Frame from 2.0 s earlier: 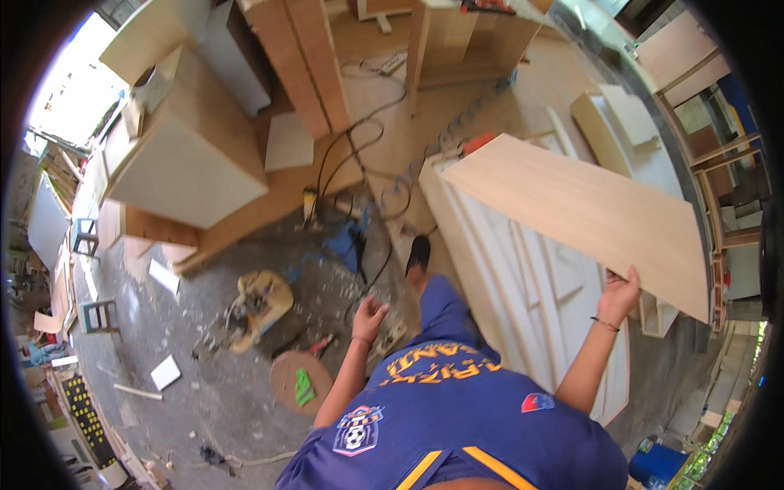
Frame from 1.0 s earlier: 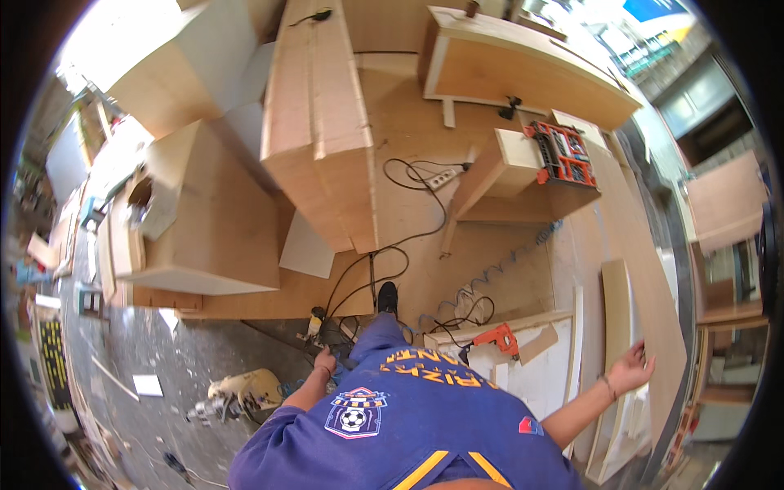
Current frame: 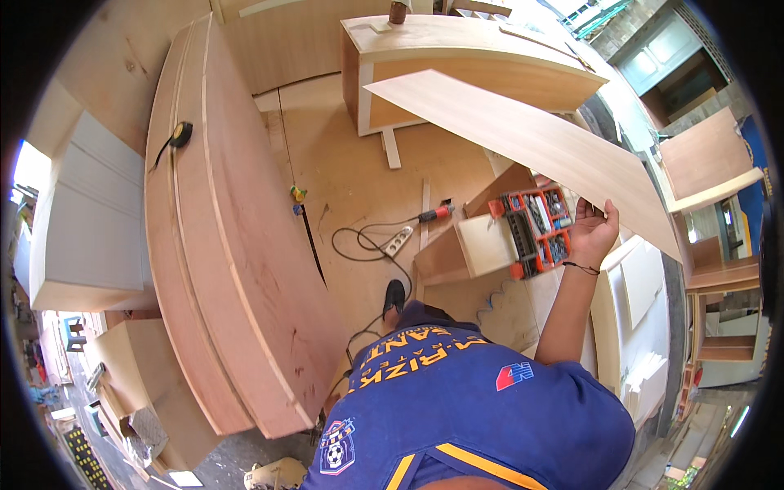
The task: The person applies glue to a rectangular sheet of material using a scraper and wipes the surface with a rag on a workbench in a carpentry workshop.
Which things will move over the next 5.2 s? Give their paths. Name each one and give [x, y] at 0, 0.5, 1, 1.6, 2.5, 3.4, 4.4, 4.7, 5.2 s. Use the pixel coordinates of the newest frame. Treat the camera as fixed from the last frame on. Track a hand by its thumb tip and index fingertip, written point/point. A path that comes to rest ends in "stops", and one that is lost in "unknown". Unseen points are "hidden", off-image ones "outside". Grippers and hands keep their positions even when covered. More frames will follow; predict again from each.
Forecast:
rectangular laminate sheet: [545, 145] [535, 102] [537, 85] [549, 57] [532, 14] [519, 17] outside [405, 19] [399, 42]
rag-wrapped glue bottle: [398, 11] [398, 11] [398, 11] [398, 11] [398, 11] [403, 11] [335, 5] [296, 33] [291, 35]
small pale wood block: hidden hidden [387, 29] [387, 29] [281, 30] [207, 64] stops
left hand: [335, 380]/[333, 379] [325, 300]/[330, 307] [286, 173]/[286, 178] [384, 62]/[371, 58] [292, 41]/[275, 38] [404, 16]/[376, 9] [334, 0]/outside [292, 29]/[270, 36] [286, 33]/[263, 41]
right hand: [611, 204]/[605, 195] [580, 123]/[578, 121] [554, 89]/[560, 93] [568, 63]/[568, 66] [565, 29]/[567, 32] [553, 8]/[554, 12] outside [414, 30]/[404, 22] [397, 64]/[388, 56]

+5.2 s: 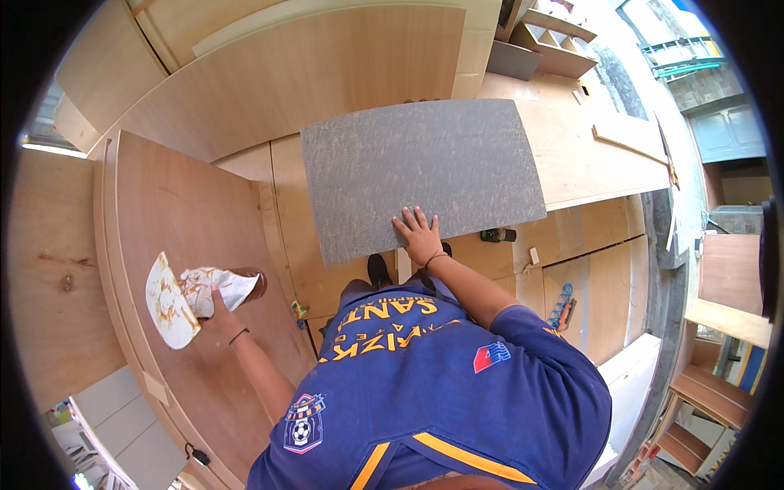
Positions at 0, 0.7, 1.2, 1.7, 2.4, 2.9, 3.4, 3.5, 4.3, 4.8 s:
rectangular laminate sheet: [423, 171] [438, 178] stops
rag-wrapped glue bottle: [223, 288] [328, 237] [366, 237] [337, 218] [343, 210] [355, 198] [402, 150] [407, 144] [437, 137] [510, 86]
white glue scraper: [170, 303] [352, 197] [425, 208] [574, 121] [594, 152] [593, 152] [594, 158] [589, 155] [526, 119] [503, 170]
left hand: [213, 284]/[189, 296] [366, 227]/[359, 193] [385, 248]/[379, 202] [349, 225]/[330, 186] [348, 211]/[324, 197] [357, 206]/[332, 191] [404, 151]/[383, 125] [414, 142]/[393, 110] [438, 157]/[413, 112] [513, 108]/[491, 64]
right hand: [410, 242]/[397, 221] [422, 163]/[411, 131] [445, 164]/[442, 154] [598, 136]/[583, 119] [608, 163]/[596, 152] [606, 163]/[594, 151] [606, 169]/[594, 157] unknown

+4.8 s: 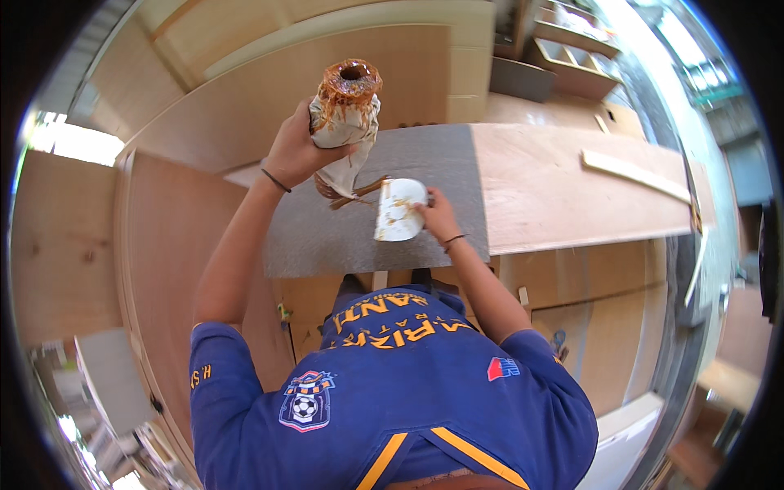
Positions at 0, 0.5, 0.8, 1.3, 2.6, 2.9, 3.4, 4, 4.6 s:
rag-wrapped glue bottle: [343, 125] [564, 158] [569, 179] [560, 186] stops
white glue scraper: [399, 209] [419, 258] [438, 261] [436, 240] [408, 163] [330, 198] [461, 194] [397, 114] [352, 116]
left hand: [353, 148]/[331, 103] [563, 178]/[547, 145] [565, 204]/[553, 164] [521, 177]/[493, 130] [307, 252]/[289, 248] [309, 235]/[284, 218] [314, 225]/[293, 211] stops
right hand: [415, 206]/[422, 192] [432, 239]/[434, 229] [453, 244]/[450, 243] [448, 233]/[446, 226] [399, 182]/[411, 171] [342, 211]/[331, 203] [451, 199]/[462, 196] [395, 115]/[402, 110] [353, 126]/[363, 121]

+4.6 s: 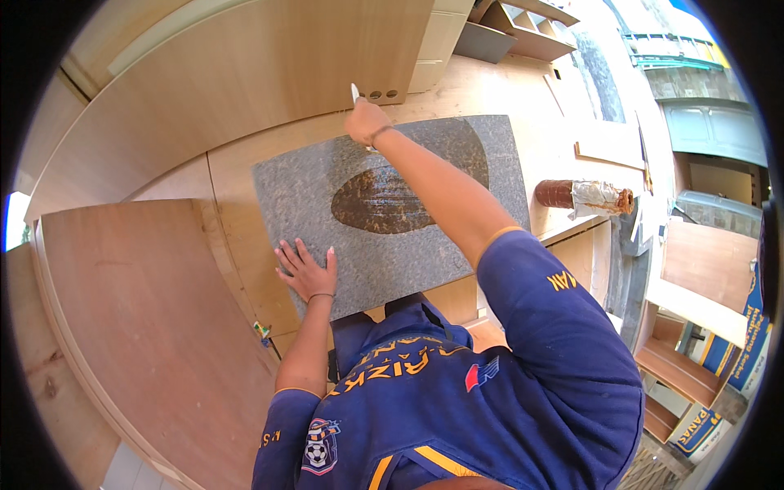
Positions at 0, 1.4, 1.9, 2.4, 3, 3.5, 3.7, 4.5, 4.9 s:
white glue scraper: [358, 104] [440, 195] [283, 152] [265, 157] [318, 231] [289, 183] [256, 237] [303, 238] [362, 218]
left hand: [330, 252]/[298, 240] [317, 276]/[297, 275] [319, 275]/[299, 276] [322, 274]/[306, 280] [323, 299]/[312, 309] [327, 306]/[318, 314] [327, 303]/[317, 312] [326, 307]/[323, 315] [328, 309]/[326, 314]
right hand: [363, 119]/[369, 110] [429, 193]/[441, 187] [282, 159]/[292, 138] [266, 175]/[274, 164] [343, 247]/[334, 221] [306, 203]/[304, 187] [277, 241]/[265, 225] [330, 263]/[314, 239] [383, 236]/[373, 215]

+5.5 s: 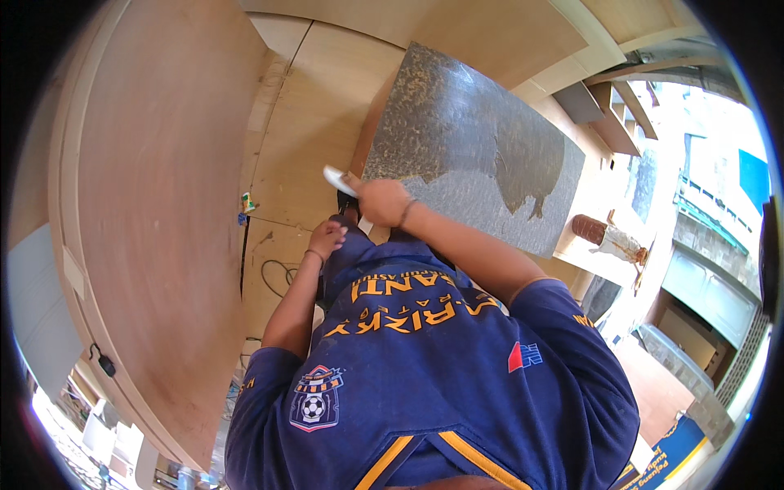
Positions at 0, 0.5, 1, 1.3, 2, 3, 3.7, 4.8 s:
white glue scraper: [341, 181] [359, 199] [482, 157] [504, 144] [470, 154] [492, 179] [459, 240] [475, 258]
left hand: [344, 229]/[340, 228] [341, 283]/[342, 284] [350, 268]/[350, 267] [354, 214]/[348, 206] [351, 201]/[347, 194] [360, 201]/[358, 196] [373, 204]/[368, 198] [430, 223]/[427, 215]
right hand: [374, 196]/[359, 169] [373, 221]/[362, 198] [482, 175]/[479, 152] [507, 155]/[508, 141] [487, 186]/[477, 164] [508, 205]/[500, 185] [483, 255]/[469, 238] [496, 265]/[483, 250]

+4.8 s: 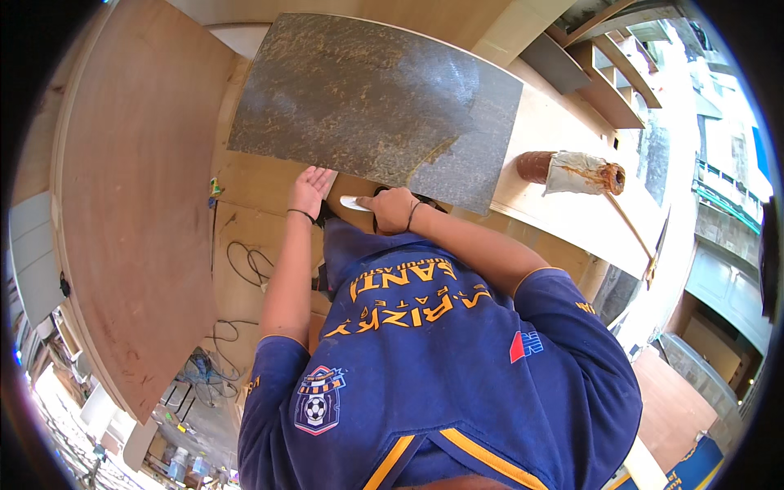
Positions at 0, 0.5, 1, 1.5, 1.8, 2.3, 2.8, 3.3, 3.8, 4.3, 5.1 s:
rectangular laminate sheet: [380, 108] [380, 108] [380, 108] [377, 108] [350, 101] [329, 107] [320, 104] [386, 96] [396, 98] [360, 103] [348, 115]
white glue scraper: [355, 203] [418, 166] [451, 134] [479, 139] [464, 134] [452, 99] [435, 134] [434, 197] [433, 177] [405, 152] [366, 184]
left hand: [309, 171]/[317, 167] [320, 174]/[327, 172] [399, 234]/[403, 227] [453, 207]/[456, 215] [380, 205]/[382, 210] [327, 213]/[317, 204] [305, 220]/[292, 210] [285, 159]/[278, 159] [308, 168]/[312, 172] [235, 147]/[238, 146] [216, 111]/[218, 110]
right hand: [385, 212]/[368, 195] [434, 184]/[418, 167] [457, 154]/[444, 132] [489, 166]/[486, 139] [474, 156]/[472, 135] [467, 107]/[459, 102] [454, 134]/[446, 133] [450, 205]/[442, 197] [446, 191]/[442, 178] [418, 164]/[415, 152] [383, 194]/[371, 178]

